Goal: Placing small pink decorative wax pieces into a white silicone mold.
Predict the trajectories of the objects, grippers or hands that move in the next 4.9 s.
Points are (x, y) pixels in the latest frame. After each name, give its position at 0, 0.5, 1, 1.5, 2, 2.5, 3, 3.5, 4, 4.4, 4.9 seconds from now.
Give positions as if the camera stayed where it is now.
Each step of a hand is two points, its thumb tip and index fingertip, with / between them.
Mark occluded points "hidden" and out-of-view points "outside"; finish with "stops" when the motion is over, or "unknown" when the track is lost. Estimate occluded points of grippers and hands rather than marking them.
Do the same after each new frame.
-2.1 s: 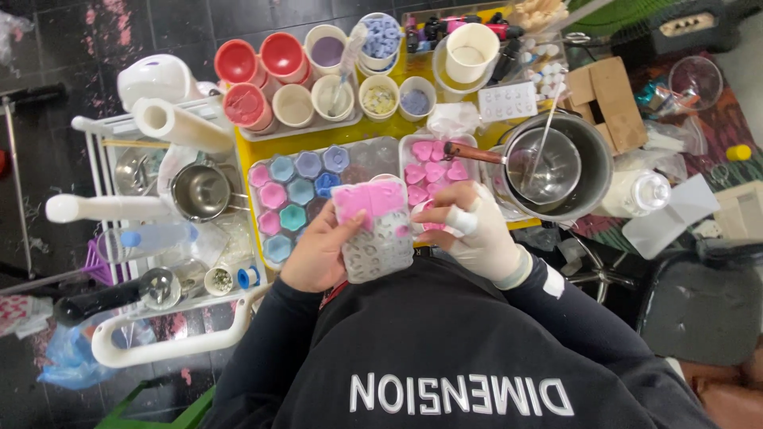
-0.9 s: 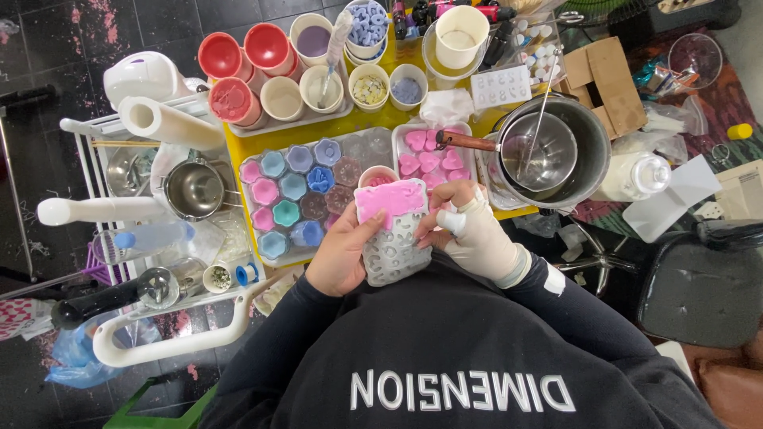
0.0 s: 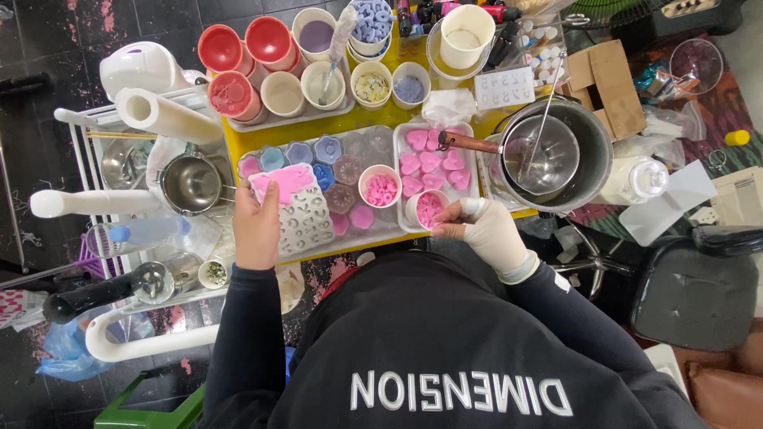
left hand: (272, 185)/(259, 163) (274, 185)/(256, 192) (419, 228)/(419, 206) (436, 222)/(435, 217) (436, 222)/(433, 218) (434, 215)/(432, 216) (391, 198)/(383, 196) (296, 206)/(252, 184) (311, 212)/(234, 178) (293, 199)/(282, 211) (273, 196)/(281, 189)
right hand: (437, 232)/(438, 223) (437, 224)/(437, 218) (439, 218)/(437, 217) (444, 213)/(442, 211) (444, 213)/(439, 217) (450, 202)/(443, 204) (434, 213)/(442, 208) stops

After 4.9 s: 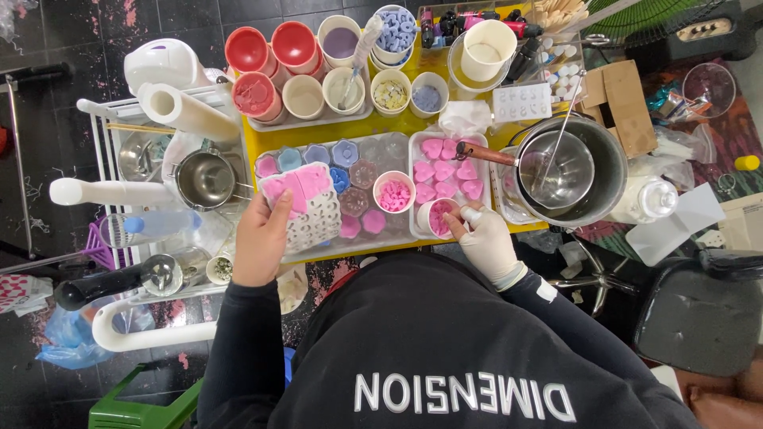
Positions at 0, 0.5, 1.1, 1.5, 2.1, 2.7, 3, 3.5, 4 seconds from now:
white silicone alphabet mold with pink wax: (303, 209) (375, 214) (417, 223) (413, 234) (416, 242) (409, 227) (411, 217) (418, 216) (407, 210)
left hand: (287, 195)/(295, 188) (347, 196)/(361, 188) (395, 199)/(412, 187) (393, 199)/(412, 198) (407, 203)/(429, 213) (394, 197)/(411, 190) (403, 195)/(412, 180) (415, 197)/(412, 177) (398, 191)/(401, 179)
right hand: (446, 220)/(451, 219) (443, 228)/(446, 210) (438, 241)/(450, 207) (435, 253)/(439, 236) (434, 259)/(440, 244) (451, 238)/(460, 229) (445, 231)/(450, 218) (446, 226)/(449, 214) (450, 223)/(447, 213)

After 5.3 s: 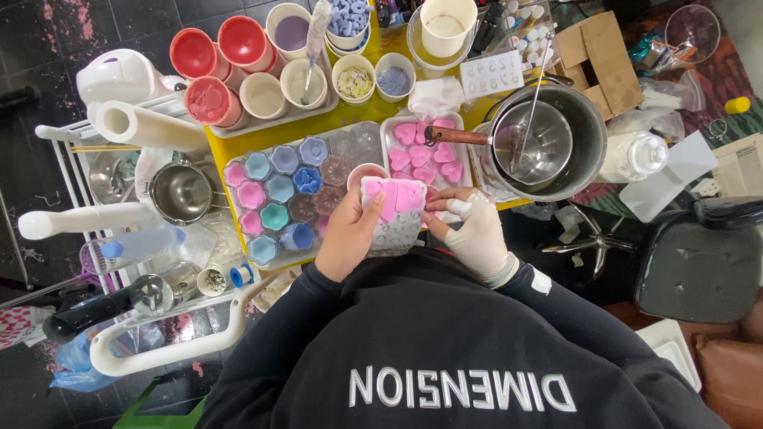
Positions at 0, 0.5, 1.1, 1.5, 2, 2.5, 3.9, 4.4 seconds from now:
right hand: (424, 221)/(429, 209) (439, 213)/(433, 203) (418, 214)/(429, 190) (420, 212)/(428, 186) (416, 214)/(428, 191) (420, 214)/(427, 197) stops

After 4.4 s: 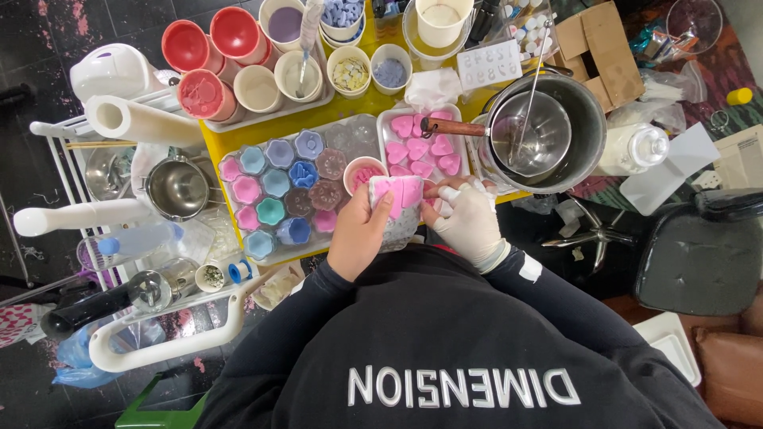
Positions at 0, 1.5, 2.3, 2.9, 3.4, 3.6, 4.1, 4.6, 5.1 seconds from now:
left hand: (389, 196)/(390, 192) (370, 190)/(376, 181) (368, 190)/(375, 179) (369, 190)/(379, 182) (386, 198)/(397, 190) stops
right hand: (423, 210)/(428, 198) (427, 209)/(428, 201) (427, 208)/(427, 202) (426, 208)/(433, 200) (406, 220)/(415, 178) (408, 217)/(416, 180) (412, 206)/(408, 177) (403, 210)/(408, 179) (411, 198)/(412, 179)

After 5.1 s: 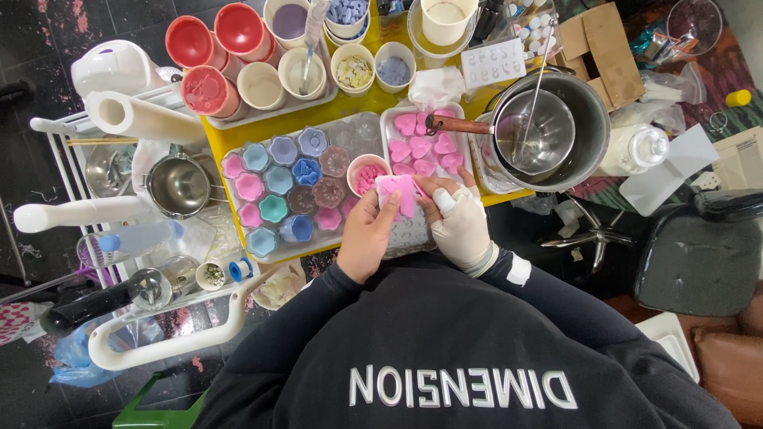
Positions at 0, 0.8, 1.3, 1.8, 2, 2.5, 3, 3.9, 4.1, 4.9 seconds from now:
white silicone alphabet mold with pink wax: (404, 214) (412, 214) (310, 210) (293, 211) (292, 210) stops
flat pink wax fragment: hidden (440, 186) (445, 194) (434, 200) (436, 200) (434, 200) (436, 201) (447, 202) (442, 202) (428, 201)
left hand: (393, 197)/(404, 189) (396, 196)/(406, 189) (292, 186)/(286, 182) (280, 183)/(259, 187) (282, 177)/(271, 182) (426, 202)/(431, 200) (429, 200)/(428, 205) (422, 210)/(417, 205) (415, 207)/(423, 200) (431, 209)/(421, 204)
right hand: (416, 199)/(416, 179) (448, 181)/(434, 184) (455, 184)/(442, 195) (448, 190)/(438, 200) (448, 191)/(446, 205) (448, 195)/(443, 206) (449, 199)/(445, 210) (464, 195)/(458, 208) (454, 195)/(451, 208) (434, 195)/(427, 203)

